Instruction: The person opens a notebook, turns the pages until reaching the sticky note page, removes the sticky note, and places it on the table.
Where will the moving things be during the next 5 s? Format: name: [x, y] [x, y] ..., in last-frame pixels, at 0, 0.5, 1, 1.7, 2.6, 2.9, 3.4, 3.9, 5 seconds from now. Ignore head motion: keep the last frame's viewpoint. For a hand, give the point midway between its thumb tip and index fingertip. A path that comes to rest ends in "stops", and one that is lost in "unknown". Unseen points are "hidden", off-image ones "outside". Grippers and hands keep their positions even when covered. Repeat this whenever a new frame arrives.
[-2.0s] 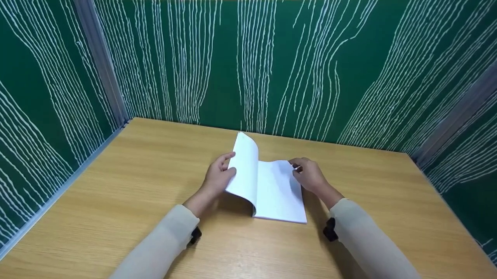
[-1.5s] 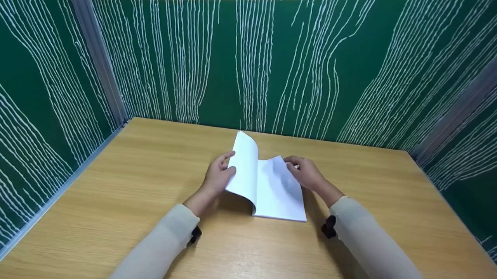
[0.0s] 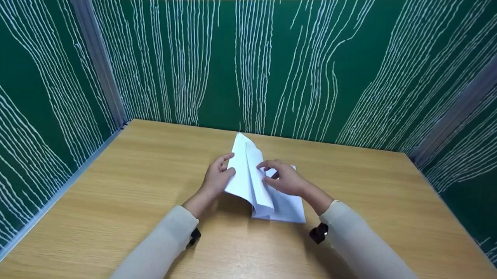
right hand: [270, 173] [263, 174] [262, 174] [291, 169] [299, 173] [299, 173] [298, 172] [297, 171] [302, 165]

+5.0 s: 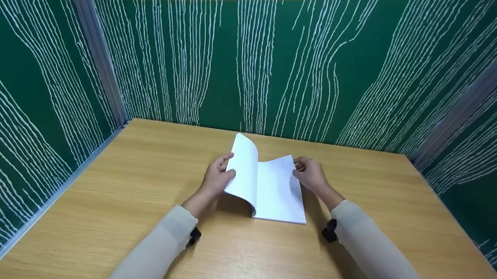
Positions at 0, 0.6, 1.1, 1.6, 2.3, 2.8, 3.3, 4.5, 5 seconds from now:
right hand: [302, 166] [293, 161] [278, 170] [267, 174] [258, 176] [257, 176] [272, 173] [295, 172] [297, 173]

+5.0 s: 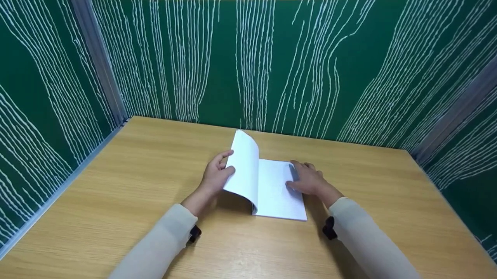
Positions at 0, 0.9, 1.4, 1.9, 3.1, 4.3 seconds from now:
right hand: [297, 170] [296, 167] [305, 159] [301, 158] [271, 171] [274, 169]

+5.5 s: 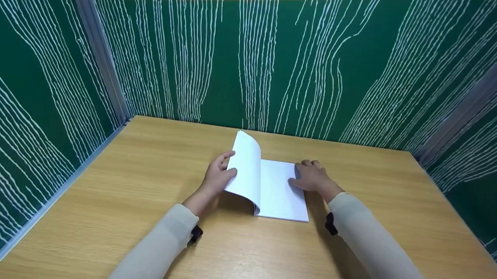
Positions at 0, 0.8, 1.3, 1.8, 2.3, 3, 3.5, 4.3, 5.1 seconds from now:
right hand: [301, 171] [300, 172] [299, 166] [302, 160] [298, 154] [278, 171] [269, 173] [261, 177] [276, 169]

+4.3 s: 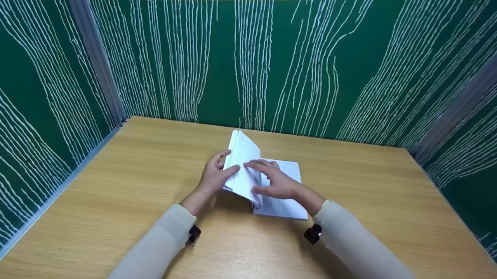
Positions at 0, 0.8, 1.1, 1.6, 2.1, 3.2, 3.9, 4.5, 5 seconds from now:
right hand: [258, 175] [274, 167] [289, 166] [302, 169] [301, 170] [299, 163] [289, 157] [266, 170] [257, 171]

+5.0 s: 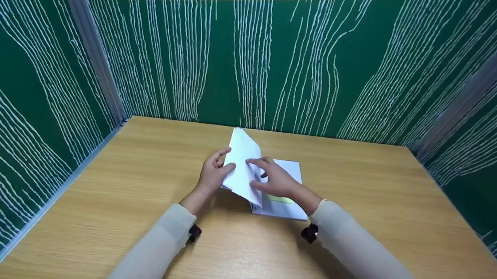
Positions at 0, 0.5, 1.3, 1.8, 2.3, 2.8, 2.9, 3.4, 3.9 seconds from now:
yellow sticky note: [280, 198] [280, 198] [280, 198] [278, 192] [279, 187] [281, 185] [281, 184] [296, 174] [315, 182]
left hand: [242, 154] [242, 156] [241, 155] [240, 156] [238, 156] [233, 163] [233, 165] [232, 173] [231, 176]
right hand: [257, 170] [264, 174] [285, 192] [285, 193] [287, 186] [293, 180] [294, 178] [310, 170] [330, 178]

